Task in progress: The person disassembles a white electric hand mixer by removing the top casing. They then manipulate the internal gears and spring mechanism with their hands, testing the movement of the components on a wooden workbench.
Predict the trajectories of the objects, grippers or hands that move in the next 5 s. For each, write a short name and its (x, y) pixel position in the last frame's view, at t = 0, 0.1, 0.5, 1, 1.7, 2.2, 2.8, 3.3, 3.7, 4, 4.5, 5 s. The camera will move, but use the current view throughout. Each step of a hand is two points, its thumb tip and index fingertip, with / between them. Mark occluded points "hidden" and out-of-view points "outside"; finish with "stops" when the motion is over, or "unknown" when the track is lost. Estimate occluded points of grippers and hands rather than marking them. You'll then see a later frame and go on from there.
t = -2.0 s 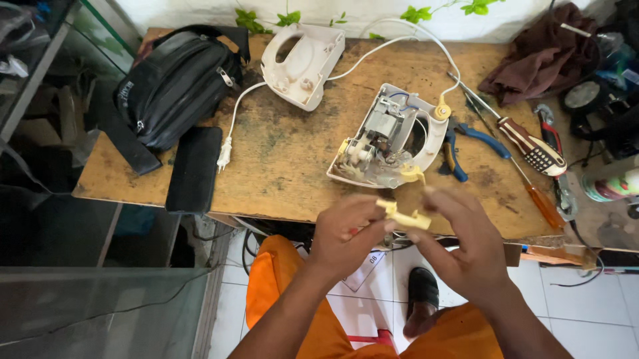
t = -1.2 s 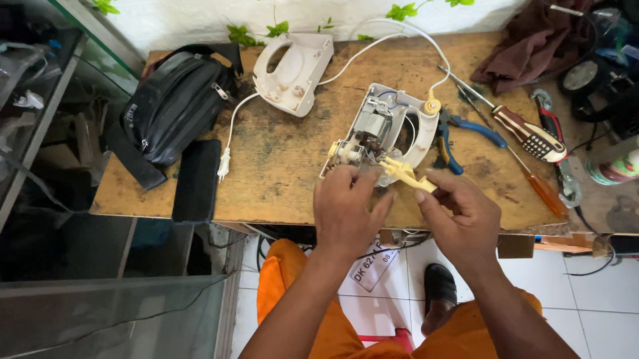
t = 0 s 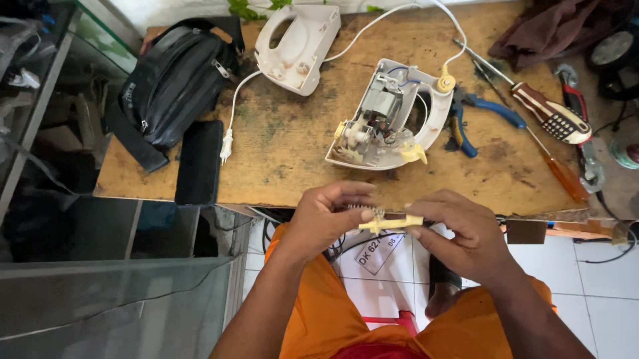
yellow plastic ejector lever: (390, 223) (390, 224) (393, 225) (389, 233) (395, 226) (410, 217) (407, 231) (398, 233) (415, 189) (411, 176) (404, 170) (394, 162)
small metal coil spring: (361, 208) (363, 208) (385, 215) (390, 228) (393, 222) (409, 216) (406, 231) (399, 233) (414, 188) (408, 175) (404, 168) (394, 159)
left hand: (374, 219)/(371, 186) (375, 221)/(372, 189) (383, 223)/(385, 191) (392, 227)/(395, 192) (393, 230)/(389, 200) (401, 220)/(392, 184) (393, 231)/(388, 214) (390, 227)/(383, 205) (361, 191)/(352, 168) (363, 172)/(336, 134) (369, 160)/(336, 123) (363, 157)/(335, 128)
right hand: (408, 229)/(405, 213) (409, 233)/(405, 216) (404, 233)/(403, 220) (401, 239)/(401, 226) (397, 240)/(401, 230) (418, 233)/(423, 221) (412, 244)/(423, 235) (403, 243)/(408, 232) (415, 202)/(425, 189) (413, 188)/(418, 174) (415, 180)/(414, 167) (404, 175)/(405, 164)

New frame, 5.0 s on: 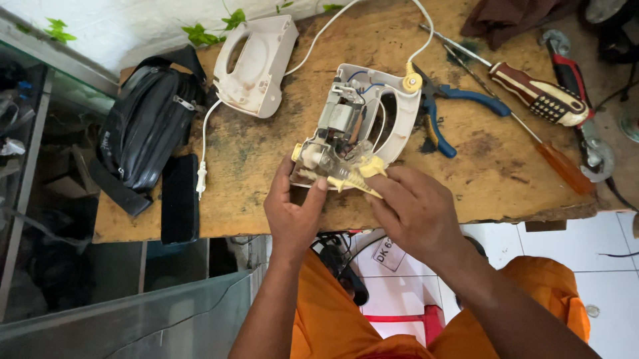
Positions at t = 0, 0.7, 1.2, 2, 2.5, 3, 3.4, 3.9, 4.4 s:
left hand: (326, 179)/(294, 151) (326, 180)/(296, 153) (321, 184)/(291, 158) (319, 185)/(288, 157) (318, 184)/(289, 158) (323, 186)/(291, 159) (345, 176)/(298, 147) (352, 175)/(304, 144) (351, 174)/(300, 141)
right hand: (369, 194)/(368, 182) (362, 184)/(367, 173) (361, 180)/(371, 170) (359, 181)/(370, 175) (356, 183)/(366, 181) (354, 180)/(366, 181) (351, 188)/(366, 178) (374, 187)/(380, 175) (369, 185)/(377, 178)

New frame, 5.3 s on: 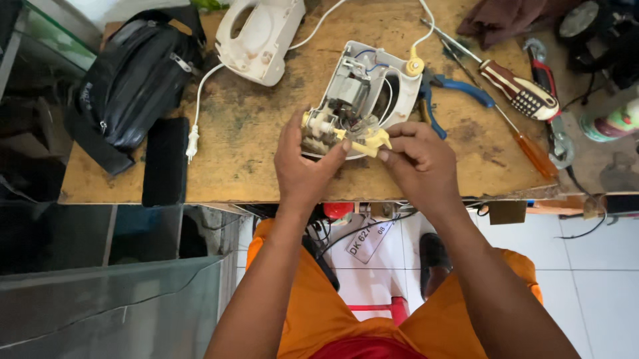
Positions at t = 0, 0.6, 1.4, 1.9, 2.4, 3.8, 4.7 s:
right hand: (380, 151)/(380, 147) (402, 141)/(393, 130) (379, 149)/(384, 124) (374, 145)/(388, 123) (381, 136)/(389, 118) (383, 144)/(388, 116) (386, 137)/(383, 120)

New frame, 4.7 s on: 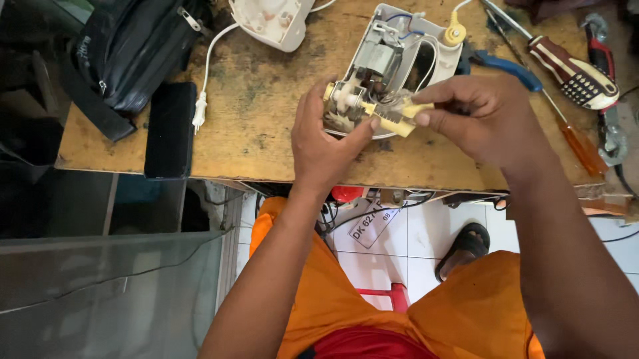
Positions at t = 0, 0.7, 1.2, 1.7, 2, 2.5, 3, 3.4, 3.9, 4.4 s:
left hand: (372, 120)/(335, 78) (374, 122)/(335, 77) (373, 121)/(334, 77) (379, 118)/(333, 72) (378, 123)/(334, 75) (381, 123)/(336, 77) (382, 123)/(336, 76) (382, 123)/(336, 75) (386, 120)/(332, 68) (389, 114)/(345, 72)
right hand: (418, 118)/(416, 98) (420, 126)/(419, 108) (424, 122)/(419, 107) (417, 129)/(418, 101) (427, 118)/(426, 97) (428, 123)/(436, 100) (442, 126)/(433, 115) (429, 125)/(425, 103) (426, 124)/(424, 100) (421, 123)/(422, 93)

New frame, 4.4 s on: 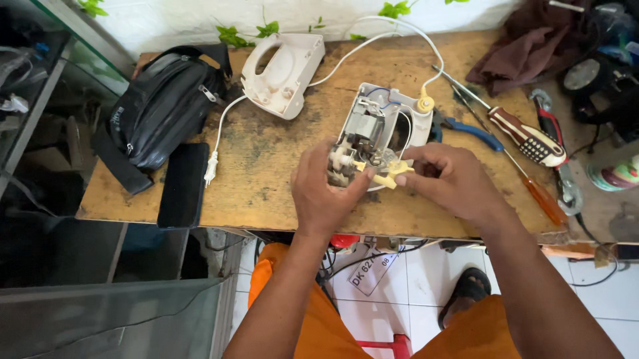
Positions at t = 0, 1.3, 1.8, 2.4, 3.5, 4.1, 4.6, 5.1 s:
yellow plastic ejector lever: (378, 177) (377, 178) (368, 168) (368, 174) (377, 177) stops
left hand: (373, 174)/(335, 141) (369, 178)/(332, 137) (332, 164)/(333, 140) (330, 163)/(330, 139) stops
right hand: (402, 180)/(401, 155) (400, 187)/(409, 152) (369, 182)/(370, 159) (361, 179)/(363, 166) (391, 196)/(401, 180) (399, 190)/(397, 174) (406, 186)/(406, 174) (397, 185)/(401, 173)

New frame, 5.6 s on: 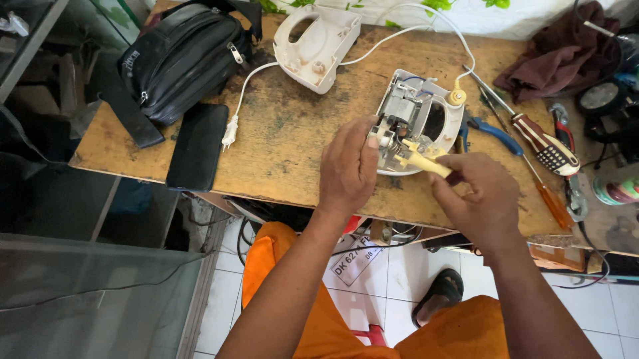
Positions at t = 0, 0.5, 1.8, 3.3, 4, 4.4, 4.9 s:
yellow plastic ejector lever: (425, 163) (497, 175) (462, 175) (462, 175) (464, 169) (442, 160) (445, 159)
small metal coil spring: (398, 148) (398, 148) (398, 148) (474, 162) (499, 163) (513, 164) (513, 164)
open white hand mixer body with motor: (415, 120) (418, 121) (416, 120) (419, 119) (425, 120) stops
left hand: (372, 140)/(378, 118) (372, 139)/(377, 120) (373, 138)/(377, 117) (374, 138)/(379, 118) (399, 148)/(380, 118) stops
right hand: (434, 177)/(438, 166) (506, 192)/(516, 176) (441, 193)/(439, 184) (482, 181)/(479, 178) (472, 165)/(474, 153) (442, 166)/(445, 156) (431, 165)/(448, 144)

